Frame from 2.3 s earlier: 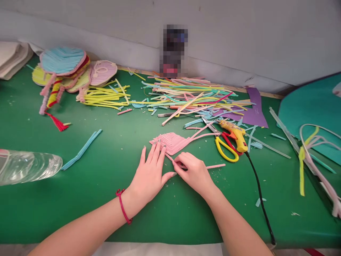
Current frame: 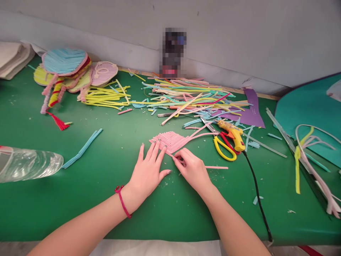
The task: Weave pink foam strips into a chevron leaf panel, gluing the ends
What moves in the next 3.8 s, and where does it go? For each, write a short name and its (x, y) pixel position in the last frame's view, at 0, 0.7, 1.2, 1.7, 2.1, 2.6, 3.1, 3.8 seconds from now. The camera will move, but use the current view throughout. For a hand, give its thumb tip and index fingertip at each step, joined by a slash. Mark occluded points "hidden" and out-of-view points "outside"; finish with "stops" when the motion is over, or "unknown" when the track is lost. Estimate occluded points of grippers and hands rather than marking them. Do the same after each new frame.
pink pipe cleaner strip: (207, 167) (207, 165) (206, 157) (196, 137) (187, 144) stops
right hand: (176, 157)/(174, 160) (176, 156)/(170, 155) (174, 155)/(167, 153) (172, 153)/(167, 154) (188, 150)/(183, 149) (185, 148)/(183, 149) (183, 148)/(183, 148) (190, 145)/(188, 144)

